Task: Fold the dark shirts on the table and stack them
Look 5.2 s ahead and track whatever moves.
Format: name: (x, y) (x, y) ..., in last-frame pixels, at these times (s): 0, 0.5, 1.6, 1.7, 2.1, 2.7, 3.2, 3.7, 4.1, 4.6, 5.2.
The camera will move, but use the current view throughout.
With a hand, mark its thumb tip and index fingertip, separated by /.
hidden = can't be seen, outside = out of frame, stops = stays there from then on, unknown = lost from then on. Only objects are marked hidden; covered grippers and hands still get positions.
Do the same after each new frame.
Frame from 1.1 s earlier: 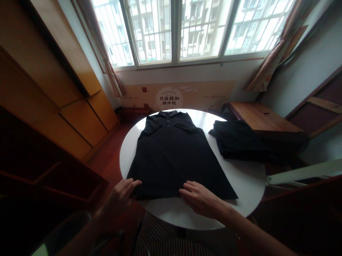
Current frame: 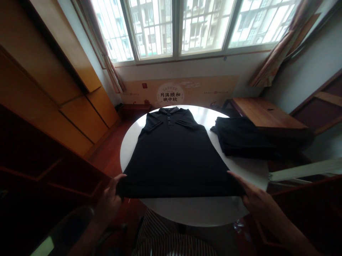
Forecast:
black polo shirt: (175, 153) (175, 155) (174, 158) (174, 158) (174, 158) (174, 159) (174, 161) (180, 155) (191, 159) (198, 167) (195, 166)
left hand: (117, 195)/(125, 178) (121, 199)/(124, 194) (122, 204)/(115, 211) unknown
right hand: (245, 192)/(228, 172) (245, 197)/(228, 186) (234, 190)/(231, 185) (231, 177)/(230, 176) (188, 122)/(190, 125) (118, 207)/(119, 197) (120, 202)/(124, 200) (151, 165)/(158, 168) (215, 172)/(211, 165) (231, 192)/(231, 180) (236, 199)/(232, 198)

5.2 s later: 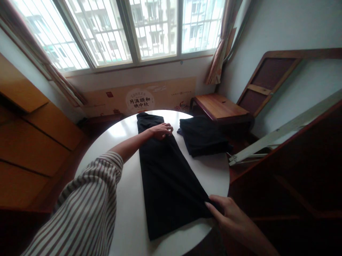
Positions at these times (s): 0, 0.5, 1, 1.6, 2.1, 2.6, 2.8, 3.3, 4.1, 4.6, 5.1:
black polo shirt: (167, 178) (167, 175) (169, 174) (169, 175) (167, 178) (162, 178) (158, 184) (155, 192) (157, 167) (159, 170) (159, 183)
left hand: (163, 136)/(169, 138) (171, 133)/(175, 134) (160, 181)/(165, 177) (161, 237)/(164, 230) (141, 228)/(154, 229) (134, 227)/(145, 225) (119, 240)/(128, 232) (125, 163)/(130, 163) (144, 115)/(141, 116) (157, 128)/(156, 123) (164, 133)/(164, 129)
right hand: (206, 204)/(205, 202) (206, 200)/(209, 204) (178, 156)/(178, 155) (169, 139)/(173, 135) (172, 161)/(165, 158) (199, 237)/(178, 197) (196, 233)/(176, 221) (154, 176)/(152, 174) (126, 207)/(120, 188) (126, 207)/(119, 188) outside/(116, 219)

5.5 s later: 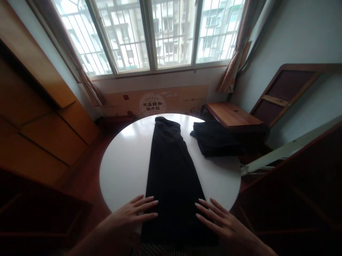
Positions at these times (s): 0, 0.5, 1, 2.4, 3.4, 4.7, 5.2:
black polo shirt: (172, 178) (173, 180) (171, 158) (169, 146) (171, 154) (172, 164) (170, 158)
left hand: (142, 233)/(157, 216) (139, 235)/(151, 231) (138, 141)/(138, 148) (155, 168)/(162, 164) (146, 114)/(145, 113) (152, 170)/(150, 172) (183, 175)/(189, 172)
right hand: (212, 225)/(196, 216) (214, 233)/(200, 228) (195, 140)/(194, 140) (189, 162)/(181, 157) (188, 114)/(186, 113) (182, 145)/(183, 147) (178, 137)/(180, 138)

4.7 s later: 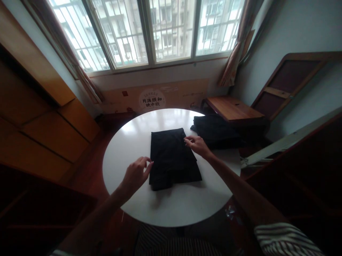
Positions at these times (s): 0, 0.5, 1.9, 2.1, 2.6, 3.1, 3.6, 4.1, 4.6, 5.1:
black polo shirt: (173, 159) (171, 153) (172, 159) (172, 156) (173, 170) (176, 177) (176, 175) (179, 180) (202, 128) (216, 123)
left hand: (153, 164)/(152, 166) (185, 168)/(190, 166) unknown
right hand: (183, 139)/(183, 141) (179, 131)/(180, 133) (177, 137)/(179, 134) (175, 133)/(177, 130) (203, 180)/(191, 179) (176, 162)/(173, 152) (183, 159)/(184, 154) (179, 169)/(181, 164) (206, 120)/(206, 117) (219, 117)/(222, 110)

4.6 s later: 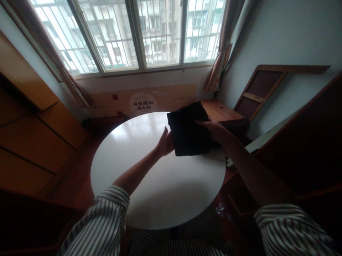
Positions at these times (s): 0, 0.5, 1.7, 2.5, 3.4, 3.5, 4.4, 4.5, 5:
black polo shirt: (190, 129) (203, 124) (199, 127) stops
left hand: (167, 126)/(182, 132) (201, 132)/(192, 124) (174, 158)/(177, 151) (153, 150)/(155, 147) (156, 162)/(154, 145) (156, 162)/(154, 145) (156, 165)/(154, 145) unknown
right hand: (194, 122)/(194, 119) (206, 119)/(208, 113) (196, 130)/(199, 122) (168, 148)/(170, 152) (165, 165)/(165, 144) stops

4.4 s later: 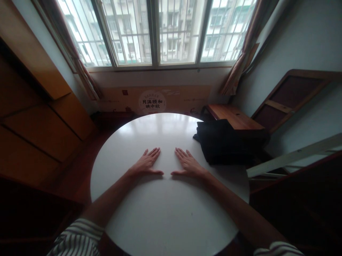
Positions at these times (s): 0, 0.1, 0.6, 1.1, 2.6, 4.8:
right hand: (172, 173)/(174, 151) (172, 173)/(174, 151) (172, 173)/(173, 151) (171, 173)/(173, 151) (178, 160)/(180, 165) (193, 146)/(193, 150)

